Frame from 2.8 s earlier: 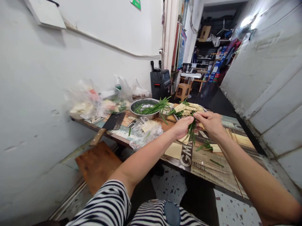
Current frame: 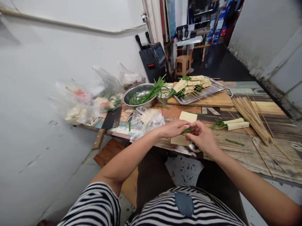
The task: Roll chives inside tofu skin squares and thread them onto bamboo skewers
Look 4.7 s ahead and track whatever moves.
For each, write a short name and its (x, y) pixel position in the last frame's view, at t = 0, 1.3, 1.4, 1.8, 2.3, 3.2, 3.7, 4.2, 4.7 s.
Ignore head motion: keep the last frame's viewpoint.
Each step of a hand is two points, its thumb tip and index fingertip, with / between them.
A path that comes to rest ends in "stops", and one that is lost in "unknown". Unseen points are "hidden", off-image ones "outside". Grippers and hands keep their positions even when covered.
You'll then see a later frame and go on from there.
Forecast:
bunch of green chives: (187, 131) (182, 139) (182, 139) (183, 139) (182, 140) (183, 138) hidden hidden hidden
tofu skin square: (180, 140) (181, 132) (181, 132) (182, 132) (182, 133) (181, 132) (183, 131) (182, 130) (180, 130)
left hand: (189, 127)/(191, 133) (180, 141)/(182, 141) (180, 144)/(182, 141) (182, 143)/(182, 141) (177, 142)/(182, 142) (179, 142)/(182, 140) (180, 138)/(183, 138) (180, 136)/(182, 137) (180, 139)/(181, 137)
right hand: (183, 134)/(188, 129) (186, 141)/(184, 143) (186, 142)/(184, 143) (184, 145)/(185, 143) (184, 144)/(185, 143) (185, 138)/(186, 142) (186, 136)/(186, 140) (185, 141)/(180, 138) (180, 137)/(183, 141)

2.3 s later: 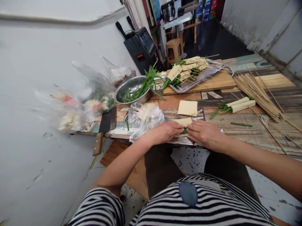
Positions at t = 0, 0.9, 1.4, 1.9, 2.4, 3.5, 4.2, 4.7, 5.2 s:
left hand: (180, 135)/(185, 133) (182, 133)/(185, 131) (182, 129)/(185, 129) (182, 127)/(185, 128) (182, 131)/(183, 128) (181, 128)/(182, 127) (179, 126)/(181, 127) (180, 127)/(180, 127) (180, 126)/(181, 123)
right hand: (187, 136)/(189, 134) (188, 129)/(189, 132) (189, 126)/(189, 131) (189, 132)/(183, 130) (183, 128)/(186, 132) (185, 126)/(190, 129) (186, 129)/(187, 129) (185, 124)/(190, 127) unknown

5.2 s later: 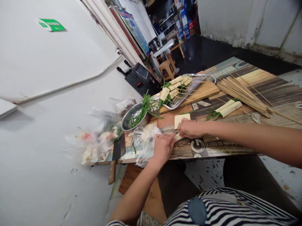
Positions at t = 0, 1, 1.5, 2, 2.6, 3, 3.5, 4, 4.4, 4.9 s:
tofu skin square: (177, 137) (177, 132) (182, 135) (201, 129) (214, 122) (214, 122) (213, 121) (212, 121) (215, 117) (212, 114)
bamboo skewer with tofu chive rolls: (228, 108) (228, 108) (229, 106) (232, 121) (236, 140) (236, 138) (234, 136) (223, 126) (227, 120) (225, 107)
left hand: (177, 140)/(178, 137) (179, 136)/(179, 134) (182, 137)/(181, 138) (201, 131)/(199, 134) (213, 125)/(209, 129) (213, 124)/(210, 129) (213, 125)/(211, 129) (213, 123)/(212, 130) (223, 128)/(216, 117) (209, 130)/(208, 121)

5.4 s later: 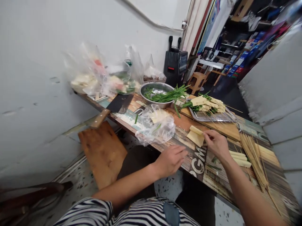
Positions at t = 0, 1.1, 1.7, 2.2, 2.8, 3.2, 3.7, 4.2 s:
tofu skin square: (197, 132) (185, 146) stops
bunch of green chives: hidden hidden hidden (161, 90) (164, 88) (164, 89) (165, 88) (167, 85)
left hand: (184, 159)/(188, 153) (181, 156)/(177, 153) (151, 123)/(156, 115) (139, 92)/(144, 88) (160, 84)/(160, 88) (161, 84)/(162, 87) (161, 86)/(162, 89) (162, 82)/(164, 80)
right hand: (203, 135)/(200, 137) (163, 101)/(165, 99) (163, 94)/(165, 94) (164, 86)/(166, 87) (164, 84)/(165, 84) (163, 85)/(165, 85) (159, 87)/(164, 86) (161, 80)/(162, 80)

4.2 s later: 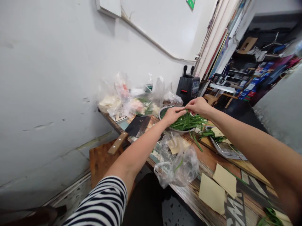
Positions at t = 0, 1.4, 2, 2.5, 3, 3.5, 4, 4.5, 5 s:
bunch of green chives: (190, 115) (243, 152) (242, 158) (257, 179) (255, 225) outside (228, 203) (218, 205) (220, 208)
left hand: (185, 111)/(187, 108) (266, 158)/(261, 160) (245, 155)/(241, 165) (255, 170)/(257, 177) (255, 220)/outside outside (220, 200)/(223, 200) (215, 216)/(217, 202) (217, 210)/(218, 209)
right hand: (184, 109)/(187, 110) (257, 138)/(258, 141) (267, 163)/(260, 167) (260, 220)/(241, 197) outside/(238, 204) outside (228, 207)/(225, 201) (220, 218)/(216, 208) (224, 210)/(220, 214)

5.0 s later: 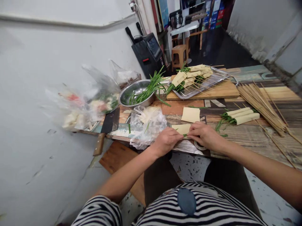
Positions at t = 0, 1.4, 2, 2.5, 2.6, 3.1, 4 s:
left hand: (181, 139)/(184, 137) (183, 139)/(184, 138) (180, 138)/(183, 133) (179, 139)/(181, 136) (179, 139)/(181, 137) (179, 138)/(182, 138) (176, 137)/(178, 136)

